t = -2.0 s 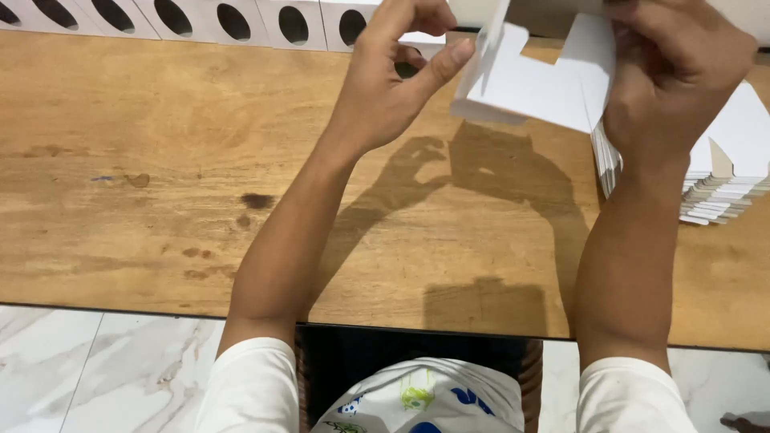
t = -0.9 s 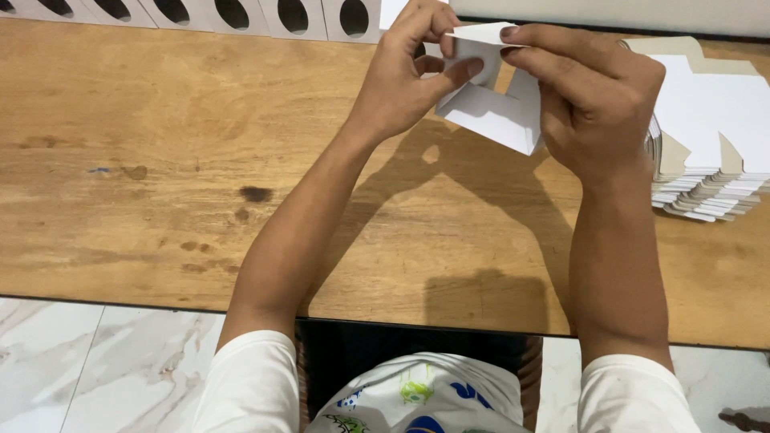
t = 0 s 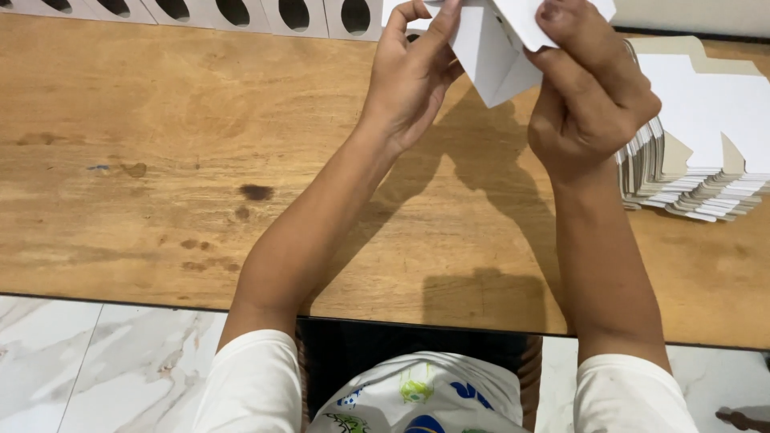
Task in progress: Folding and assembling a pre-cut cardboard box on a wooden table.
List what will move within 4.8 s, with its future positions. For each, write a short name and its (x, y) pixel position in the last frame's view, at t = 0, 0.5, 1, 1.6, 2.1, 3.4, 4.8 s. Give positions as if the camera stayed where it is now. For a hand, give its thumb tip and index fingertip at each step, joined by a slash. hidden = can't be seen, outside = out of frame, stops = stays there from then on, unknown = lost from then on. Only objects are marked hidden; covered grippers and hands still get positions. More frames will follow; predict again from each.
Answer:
white cardboard box with oval window: (505, 42) (456, 44) (488, 64) (481, 57) (480, 55) (502, 54) (507, 50)
left hand: (451, 7)/(429, 15) outside (502, 79)/(456, 49) (470, 72)/(451, 51) (472, 73)/(460, 55) (477, 36)/(452, 1) (490, 47)/(453, 15)
right hand: (558, 37)/(542, 49) (492, 82)/(491, 86) (520, 52)/(530, 36) (523, 47)/(519, 46) (525, 50)/(517, 70) (559, 44)/outside (562, 38)/outside

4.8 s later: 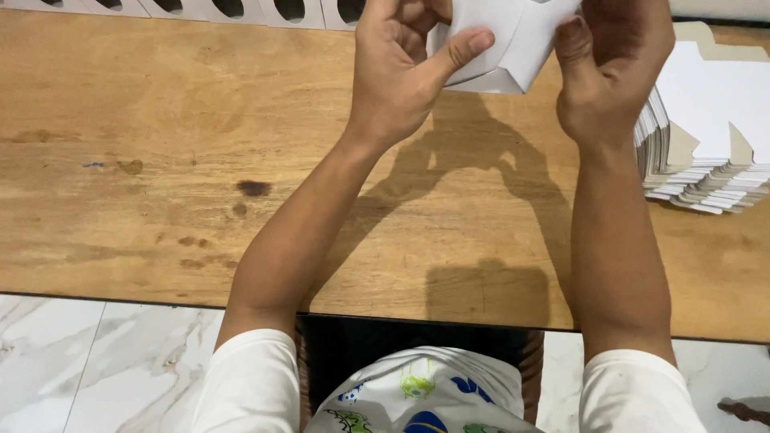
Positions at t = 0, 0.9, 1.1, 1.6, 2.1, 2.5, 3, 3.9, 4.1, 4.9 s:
white cardboard box with oval window: (505, 38) (505, 23) (495, 25) (479, 77) (433, 170) (434, 170) (433, 168) (435, 140) (443, 154) (448, 174)
left hand: (487, 36)/(449, 3) (502, 42)/(448, 16) (493, 37)/(436, 23) (433, 117)/(412, 118) (439, 213)/(443, 176) (441, 207)/(451, 188) (438, 209)/(447, 195) (430, 204)/(399, 143) (427, 205)/(409, 156) (440, 225)/(421, 186)
right hand: (562, 25)/outside (543, 8)/outside (544, 12)/outside (529, 97)/(534, 57) (465, 200)/(460, 183) (459, 193)/(454, 187) (455, 201)/(446, 193) (466, 186)/(471, 169) (477, 187)/(466, 163) (454, 212)/(454, 183)

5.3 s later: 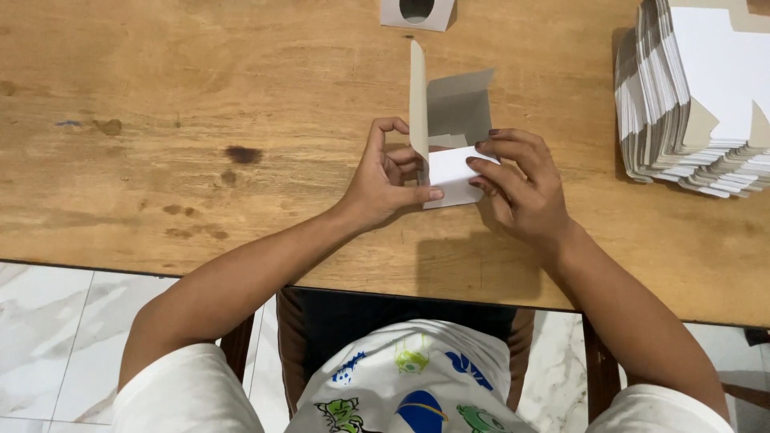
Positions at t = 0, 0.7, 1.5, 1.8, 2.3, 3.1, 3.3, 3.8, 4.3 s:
white cardboard box with oval window: (455, 144) (458, 141) (451, 124) (453, 124) (451, 127) (453, 169) (445, 194) (465, 165) (467, 155)
left hand: (446, 198)/(412, 134) (452, 201)/(425, 137) (458, 182)/(424, 145) (466, 185)/(431, 145) (464, 186)/(430, 148) (408, 147)/(432, 136) (419, 138)/(436, 150) (401, 155)/(394, 122) (471, 223)/(467, 191)
right hand: (469, 176)/(469, 162) (467, 174)/(461, 172) (486, 153)/(490, 158) (476, 159)/(479, 166) (475, 160)/(474, 169) (542, 158)/(502, 152) (510, 187)/(510, 158) (532, 154)/(545, 137) (517, 163)/(525, 152)

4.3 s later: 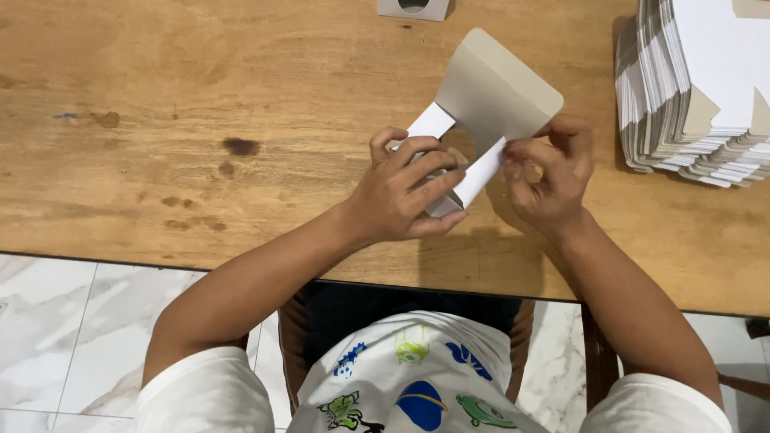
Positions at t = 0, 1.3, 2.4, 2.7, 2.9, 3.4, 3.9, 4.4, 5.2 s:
white cardboard box with oval window: (463, 144) (450, 129) (448, 124) (447, 123) (446, 124) (440, 122) (446, 115) (448, 116) (442, 149)
left hand: (468, 213)/(464, 180) (452, 188)/(452, 180) (449, 182)/(449, 172) (454, 184)/(452, 165) (453, 182)/(452, 170) (459, 189)/(447, 172) (469, 189)/(447, 159) (466, 183)/(445, 161) (387, 143)/(413, 77)
right hand: (514, 153)/(522, 141) (466, 163)/(464, 167) (487, 141)/(492, 144) (488, 142)/(490, 136) (493, 138)/(493, 139) (455, 167)/(459, 171) (454, 164)/(458, 164) (496, 128)/(492, 133) (513, 141)/(482, 144)

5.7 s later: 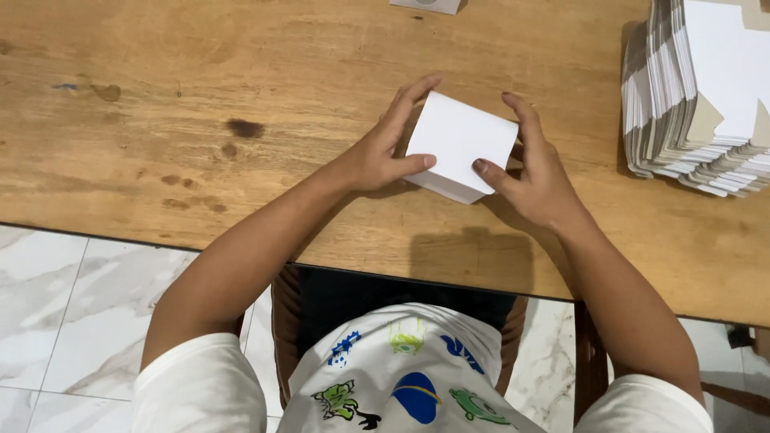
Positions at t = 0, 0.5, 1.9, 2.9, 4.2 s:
left hand: (439, 157)/(440, 82) (445, 174)/(445, 131) (458, 159)/(463, 151) (457, 185)/(460, 138) (455, 168)/(452, 136)
right hand: (477, 163)/(502, 100) (468, 175)/(472, 139) (472, 156)/(473, 155) (498, 141)/(491, 136) (506, 130)/(501, 120)

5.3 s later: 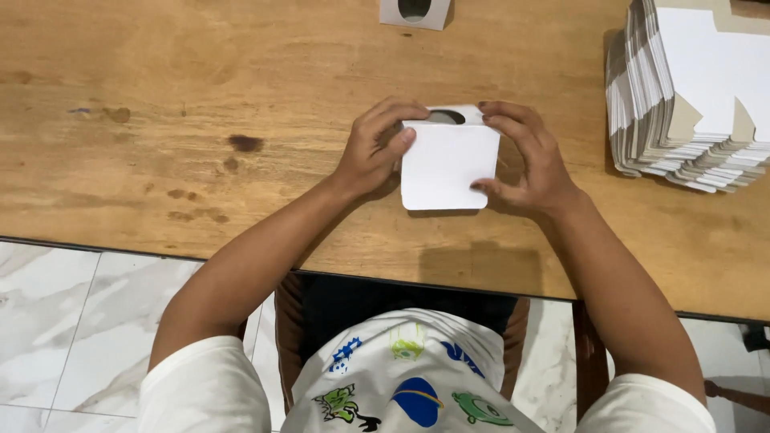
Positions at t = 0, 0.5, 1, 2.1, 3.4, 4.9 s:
left hand: (416, 133)/(432, 121) (424, 166)/(428, 103) (438, 193)/(454, 145) (450, 181)/(457, 172) (447, 193)/(426, 109) (452, 198)/(434, 112)
right hand: (469, 180)/(483, 118) (466, 177)/(453, 164) (468, 183)/(451, 178) (468, 176)/(465, 167) (470, 163)/(471, 157) (459, 171)/(467, 167)

